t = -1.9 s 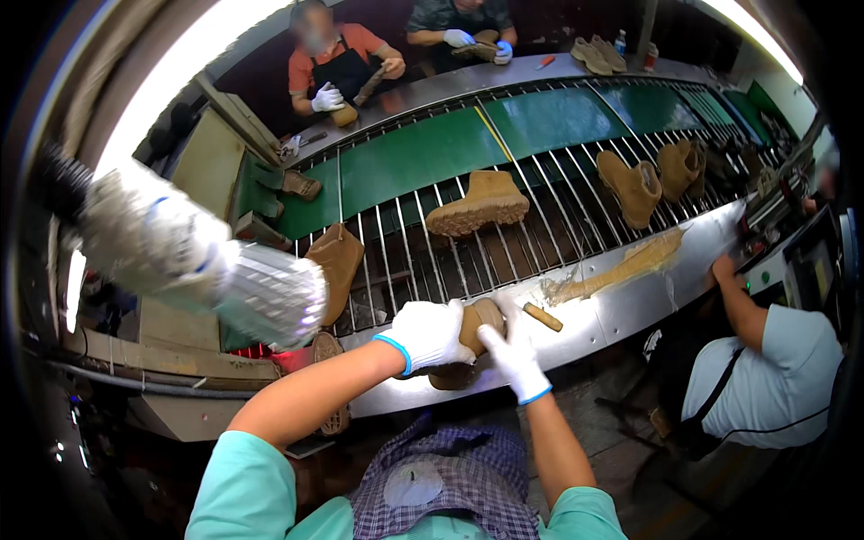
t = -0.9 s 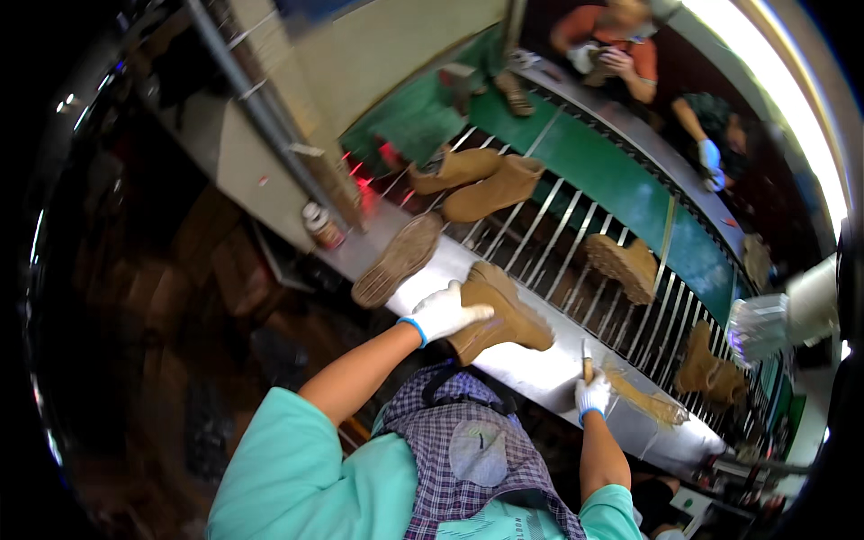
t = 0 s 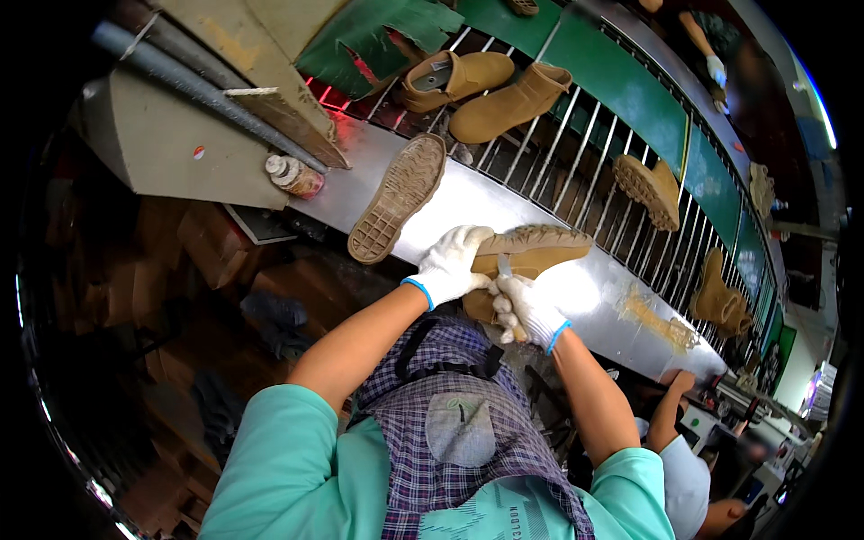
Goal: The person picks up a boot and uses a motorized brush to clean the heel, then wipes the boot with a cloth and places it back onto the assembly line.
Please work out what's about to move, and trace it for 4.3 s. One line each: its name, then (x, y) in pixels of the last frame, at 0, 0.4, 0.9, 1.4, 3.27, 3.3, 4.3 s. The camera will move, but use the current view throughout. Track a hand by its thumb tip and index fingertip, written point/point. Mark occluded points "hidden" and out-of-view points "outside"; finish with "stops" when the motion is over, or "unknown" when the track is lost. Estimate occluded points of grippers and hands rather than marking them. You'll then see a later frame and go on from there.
tan suede boot with attached sole: (520, 263) (518, 263) (525, 250) (507, 259) (524, 243) stops
wooden-handled knife: (508, 286) (532, 285) (503, 287) (534, 268) (523, 275) (522, 269) (549, 248)
left hand: (484, 282)/(486, 231) (487, 282)/(486, 232) (484, 272)/(484, 229) (483, 271)/(485, 229) (488, 263)/(506, 226) (488, 265)/(508, 229) (527, 250)/(530, 202)
right hand: (495, 283)/(489, 293) (524, 273)/(522, 289) (494, 277)/(495, 293) (499, 255)/(506, 273) (521, 259)/(514, 270) (534, 256)/(525, 266) (549, 251)/(547, 260)

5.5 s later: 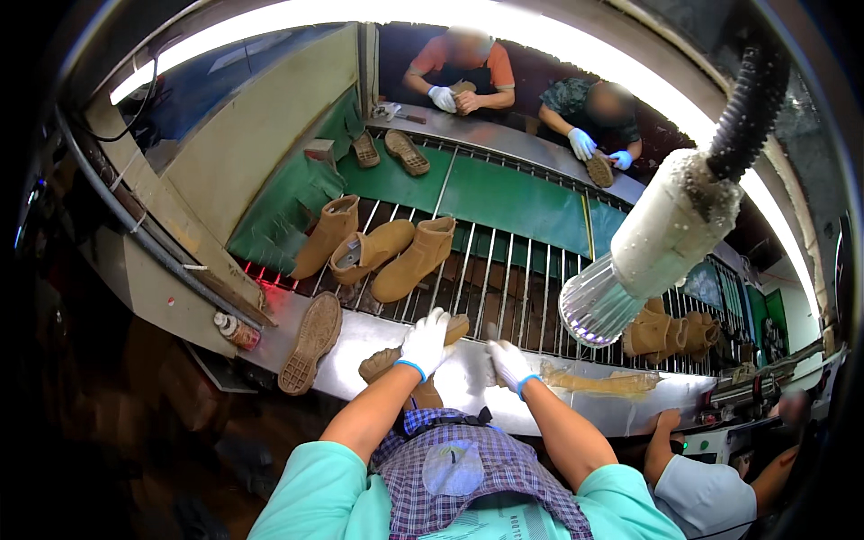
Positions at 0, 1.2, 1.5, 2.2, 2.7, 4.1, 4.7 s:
wooden-handled knife: (494, 348) (410, 379) (439, 378) (413, 371) (415, 369) (441, 347) (407, 360)
left hand: (451, 349)/(445, 313) (400, 373)/(398, 350) (401, 377)/(402, 352) (421, 373)/(420, 334) (416, 362)/(413, 334) (437, 357)/(429, 322) (386, 355)/(383, 340)
right hand: (483, 349)/(481, 359) (415, 390)/(423, 371) (439, 391)/(450, 376) (415, 377)/(435, 375) (416, 371)/(425, 375) (445, 351)/(457, 353) (414, 365)/(424, 357)

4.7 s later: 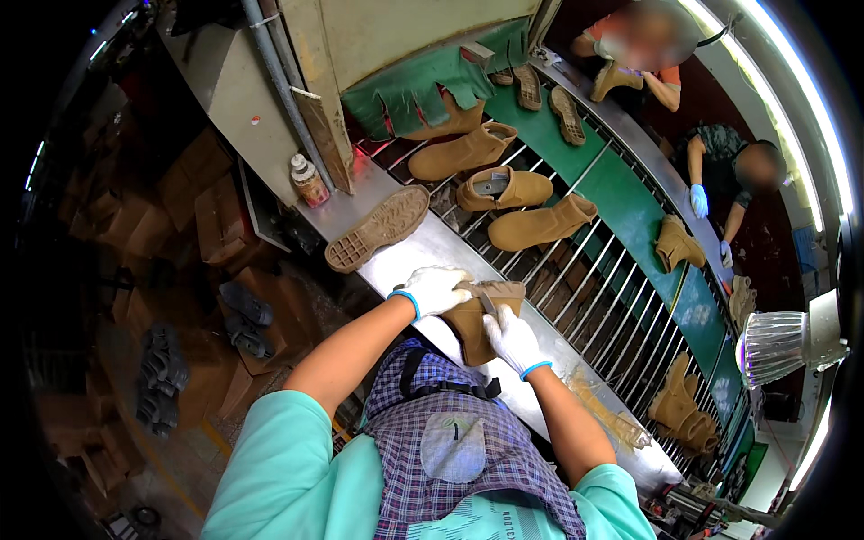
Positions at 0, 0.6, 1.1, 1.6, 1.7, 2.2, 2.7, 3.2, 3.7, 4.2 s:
tan suede boot with attached sole: (473, 315) (472, 313) (481, 314) (446, 309) (450, 309) (489, 289) (628, 310) stops
wooden-handled knife: (490, 310) (495, 322) (538, 341) (552, 361) (555, 365) (572, 389) stops
tan suede boot upper with zipper: (543, 224) (543, 224) (543, 224) (543, 224) (543, 224) (543, 224) (543, 224) (529, 232) (467, 289) (417, 293)
left hand: (465, 292)/(467, 275) (474, 311)/(484, 287) (467, 318)/(482, 302) (339, 385)/(330, 366) (342, 388)/(335, 373) (322, 364)/(320, 358) (319, 305)/(315, 296) (330, 359)/(324, 354) (345, 247)/(333, 236) (370, 274)/(362, 262)
right hand: (487, 316)/(498, 313) (488, 321)/(484, 334) (530, 341)/(534, 346) (454, 302)/(457, 257) (429, 302)/(424, 256) (488, 276)/(508, 251) (587, 238)/(609, 226) (549, 222)/(560, 221) (482, 287)/(495, 280) (416, 263)/(432, 255)

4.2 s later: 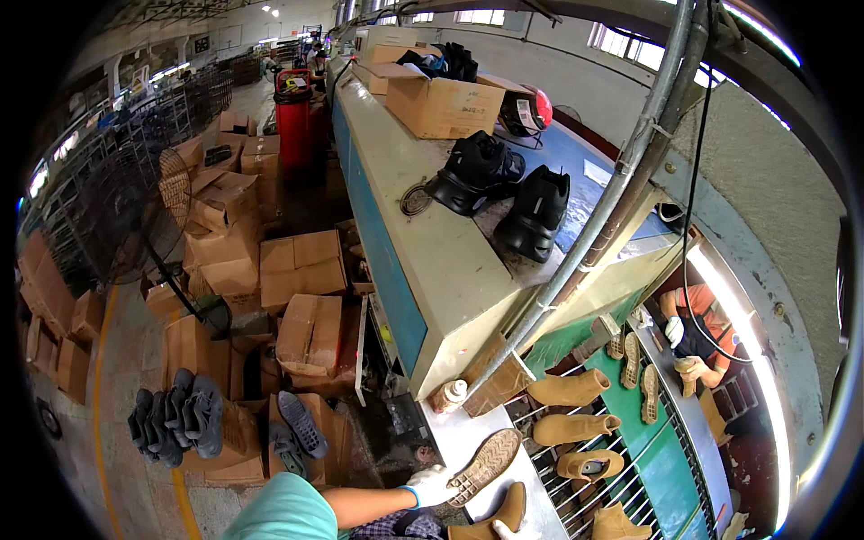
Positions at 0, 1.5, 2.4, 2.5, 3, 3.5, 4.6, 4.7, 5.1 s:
tan rubber sole: (482, 467) outside outside outside outside outside outside outside outside
tan suede boot upper with zipper: (497, 520) outside outside outside outside outside outside stops
left hand: (459, 490)/(450, 474) outside outside outside outside outside outside outside outside/(676, 537)
right hand: (509, 501)/(518, 495) outside outside outside outside outside outside outside outside

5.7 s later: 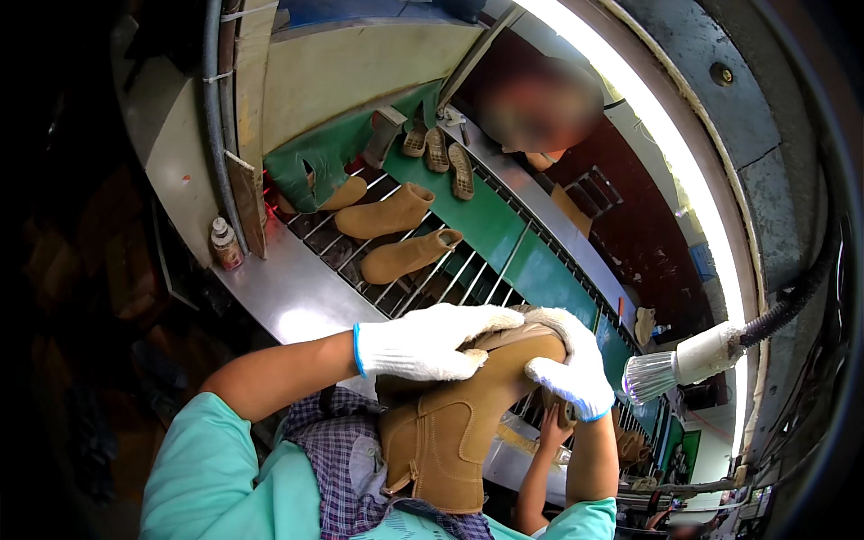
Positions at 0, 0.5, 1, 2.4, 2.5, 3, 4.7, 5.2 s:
tan rubber sole: (473, 346) (464, 255) (493, 378) (528, 342) (520, 342) (504, 436) (429, 371) (450, 387)
tan suede boot upper with zipper: (448, 425) (427, 359) (433, 421) (471, 400) (464, 406) (454, 415) (412, 357) (439, 374)
left hand: (476, 359)/(511, 315) (460, 286)/(471, 245) (502, 296)/(505, 314) (536, 293)/(528, 291) (534, 297)/(528, 288) (502, 285)/(516, 271) (399, 386)/(421, 331) (426, 398)/(442, 352)
right hand: (522, 368)/(531, 320) (486, 328)/(477, 304) (499, 354)/(504, 330) (500, 356)/(523, 307) (495, 353)/(518, 308) (487, 373)/(515, 309) (441, 370)/(443, 351) (462, 380)/(462, 369)

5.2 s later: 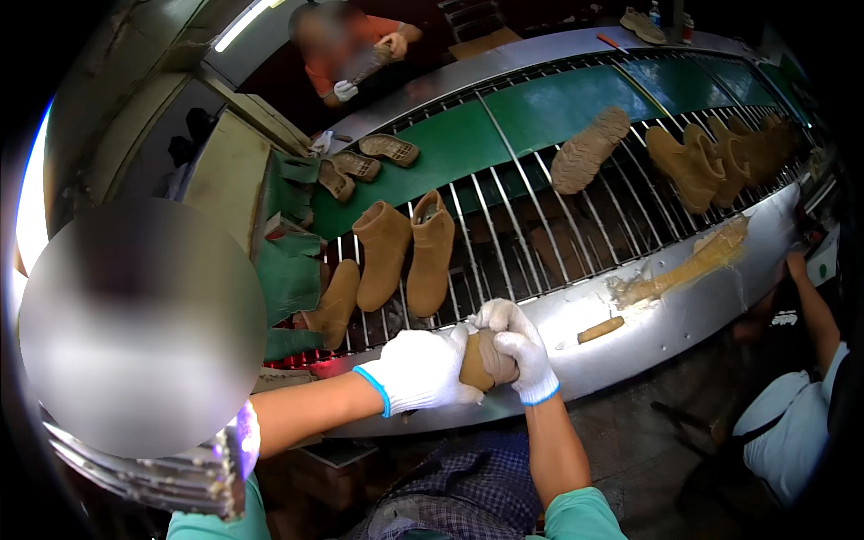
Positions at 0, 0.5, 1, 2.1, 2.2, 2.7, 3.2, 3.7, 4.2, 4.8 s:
wooden-handled knife: (598, 331) (598, 331) (598, 331) hidden hidden (538, 357) (469, 366) (456, 405) (441, 399) (440, 387)
tan rubber sole: (497, 359) (503, 348) (478, 346) (460, 358) (459, 359) (450, 365) (448, 363) (438, 347) (431, 354) (412, 345)
tan suede boot upper with zipper: (471, 362) (481, 362) (455, 364) (475, 390) (476, 392) (462, 399) (469, 402) (453, 375) (444, 377) (432, 364)
left hand: (478, 399)/(461, 335) (495, 395)/(457, 350) (470, 396)/(437, 349) unknown
right hand: (496, 344)/(493, 329) (494, 356)/(507, 324) (513, 319)/(514, 293) (517, 347)/(530, 315) (517, 346)/(529, 319) (518, 355)/(523, 366) (458, 362)/(458, 377) (436, 415)/(453, 421) (431, 395)/(441, 408) (435, 385)/(441, 395)

